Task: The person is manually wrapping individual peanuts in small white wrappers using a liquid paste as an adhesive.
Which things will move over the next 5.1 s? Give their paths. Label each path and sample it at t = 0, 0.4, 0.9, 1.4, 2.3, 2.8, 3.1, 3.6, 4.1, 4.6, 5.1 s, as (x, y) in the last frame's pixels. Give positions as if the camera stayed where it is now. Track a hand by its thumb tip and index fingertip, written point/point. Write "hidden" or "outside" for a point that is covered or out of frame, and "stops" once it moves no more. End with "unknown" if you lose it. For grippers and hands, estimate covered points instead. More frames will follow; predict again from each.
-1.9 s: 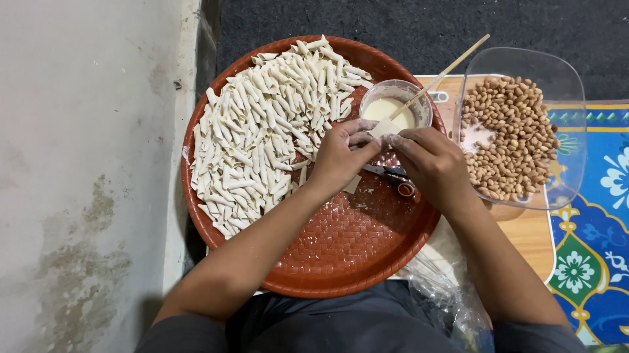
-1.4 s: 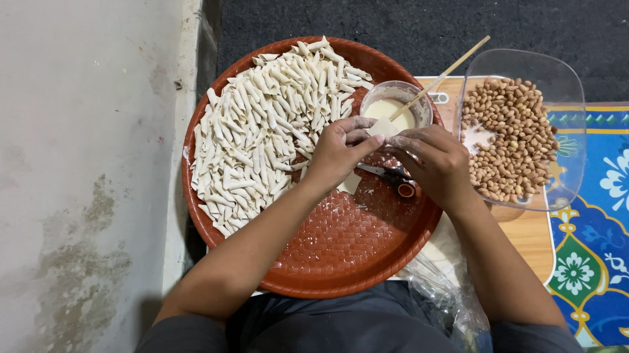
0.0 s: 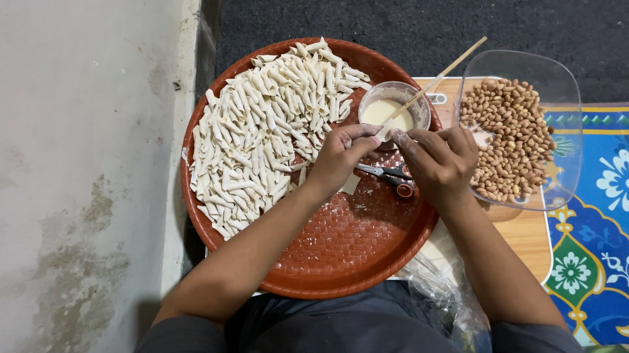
wooden brush with orange bristles: (433, 81) (433, 81) (433, 81) (433, 81) (433, 81) (433, 81) (433, 81) (433, 81) (436, 93) (450, 98) (453, 113)
left hand: (378, 140)/(383, 138) (381, 143)/(381, 148) (382, 148)/(384, 150) (381, 155)/(382, 149) (389, 156)/(387, 143) (393, 151)/(377, 143) (392, 153)/(378, 145) (337, 86)/(336, 84) (309, 42)/(313, 49) (334, 187)/(335, 167) (336, 179)/(345, 164)
right hand: (402, 134)/(403, 140) (404, 131)/(407, 138) (405, 130)/(406, 138) (404, 131)/(404, 128) (399, 161)/(381, 136) (400, 172)/(383, 128) (397, 173)/(384, 132) (412, 122)/(425, 86) (398, 124)/(409, 105) (410, 118)/(418, 115) (413, 129)/(416, 115)

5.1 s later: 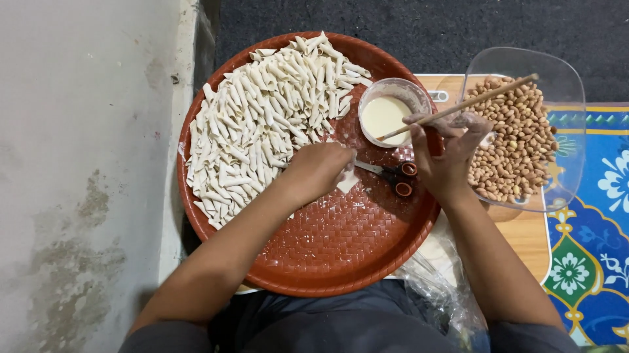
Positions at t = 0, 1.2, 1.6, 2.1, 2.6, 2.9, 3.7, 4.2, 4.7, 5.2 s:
wooden brush with orange bristles: (455, 109) (485, 154) (485, 157) (485, 154) (455, 157) (461, 157) (457, 159) (474, 166) (460, 109) (436, 87)
small white dough wrapper: (348, 179) (380, 108) (380, 108) (376, 109) (375, 111) (373, 109) (373, 109) (374, 103) (366, 100) (370, 107)
left hand: (336, 176)/(345, 161) (372, 120)/(365, 108) (372, 120)/(365, 107) (369, 116)/(363, 108) (379, 125)/(372, 113) (371, 121)/(368, 111) (367, 118)/(363, 105) (365, 114)/(361, 102) (359, 114)/(354, 104) (362, 119)/(358, 111)
right hand: (415, 126)/(417, 112) (446, 127)/(461, 138) (445, 127)/(460, 137) (454, 125)/(470, 134) (422, 133)/(439, 138) (428, 133)/(446, 139) (423, 131)/(439, 140) (434, 136)/(454, 144) (429, 108)/(465, 83) (496, 133)/(497, 133)

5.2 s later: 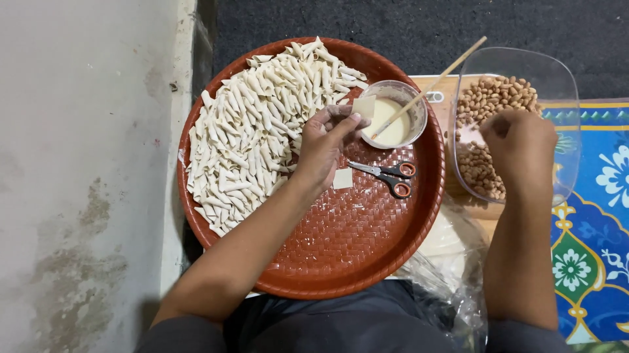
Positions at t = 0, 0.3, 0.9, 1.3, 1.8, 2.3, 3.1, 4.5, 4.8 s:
small white dough wrapper: (364, 108) (367, 112) (382, 121) (385, 123) (386, 123) (387, 123) (389, 128) (385, 136) (387, 137)
left hand: (356, 120)/(352, 112) (361, 127)/(356, 118) (381, 140)/(372, 123) (382, 144)/(369, 123) (379, 142)/(372, 127) (374, 136)/(375, 128) (378, 138)/(383, 139) (382, 150)/(381, 160) (384, 151)/(386, 156)
right hand: (490, 131)/(491, 131) (479, 144)/(483, 144) (394, 134)/(398, 131) (400, 132)/(398, 140) (399, 132)/(397, 140) (399, 133)/(397, 139) (401, 132)/(403, 140) (406, 134)/(404, 140) (406, 135)/(407, 143)

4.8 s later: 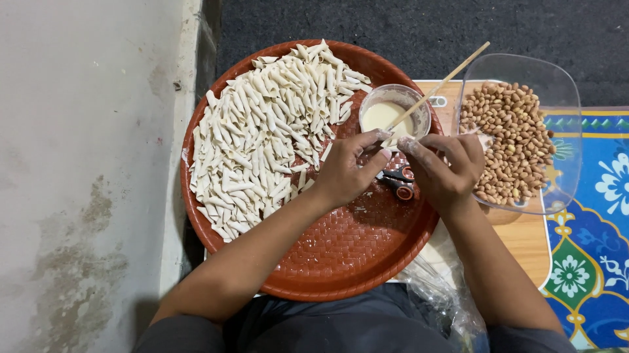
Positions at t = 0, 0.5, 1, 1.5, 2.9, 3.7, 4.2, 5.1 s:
wooden brush with orange bristles: (433, 91) (433, 91) (433, 91) (433, 91) (433, 91) (433, 91) (441, 83) (468, 100)
left hand: (388, 153)/(390, 158) (389, 158)/(391, 152) (389, 165)/(392, 154) (392, 164)/(393, 149) (393, 147)/(379, 128) (315, 53)/(308, 29) (338, 163)/(331, 150) (339, 186)/(341, 159)
right hand: (411, 138)/(411, 145) (409, 139)/(409, 144) (409, 140)/(407, 135) (407, 144)/(403, 139) (395, 147)/(389, 149) (397, 123)/(406, 104) (400, 118)/(407, 111) (427, 118)/(472, 104)

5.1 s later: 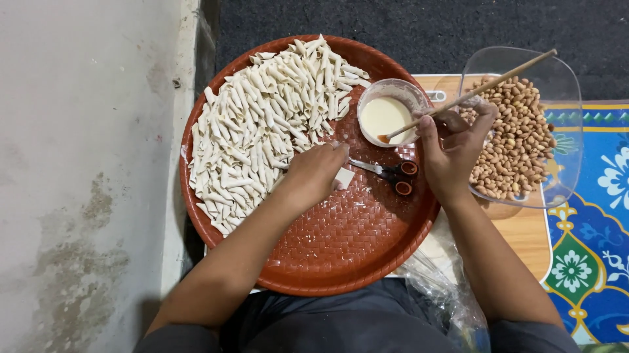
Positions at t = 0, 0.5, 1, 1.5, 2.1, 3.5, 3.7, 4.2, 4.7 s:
wooden brush with orange bristles: (465, 97) (470, 100) (469, 99) (470, 107) (481, 120) (480, 131) (466, 140) (480, 149) (478, 154)
small white dough wrapper: (344, 178) (343, 182) (354, 163) (360, 138) (366, 106) (358, 112) (365, 115) (367, 114) (372, 117)
left hand: (337, 184)/(339, 157) (334, 188)/(335, 168) (344, 172)/(346, 166) (351, 143)/(349, 135) (362, 108)/(359, 102) (355, 118)/(345, 106) (363, 125)/(356, 113) (363, 124)/(355, 112) (367, 130)/(359, 115)
right hand: (424, 115)/(470, 101) (426, 115)/(472, 96) (426, 117)/(472, 97) (426, 114)/(454, 97) (439, 113)/(458, 113) (452, 114)/(463, 117) (435, 120)/(448, 123) (445, 126)/(460, 130) (440, 129)/(462, 134)

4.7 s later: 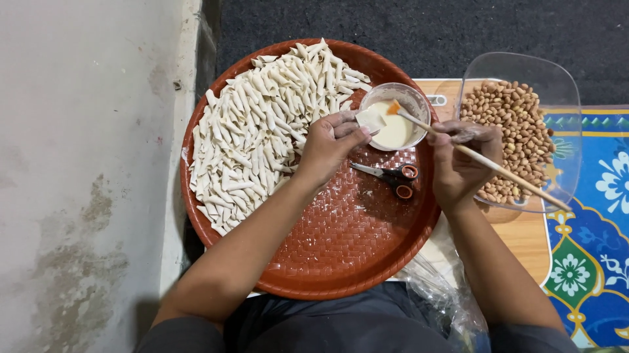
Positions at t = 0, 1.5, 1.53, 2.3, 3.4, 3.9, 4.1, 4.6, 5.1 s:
wooden brush with orange bristles: (476, 156) (476, 155) (473, 155) (433, 93) stops
right hand: (438, 131)/(460, 136) (446, 126)/(460, 133) (438, 127)/(455, 134) (489, 130)/(493, 132) (452, 125)/(456, 113) (461, 115)/(466, 110) (491, 106)/(500, 105) (480, 129)/(489, 126) (483, 128)/(488, 121)

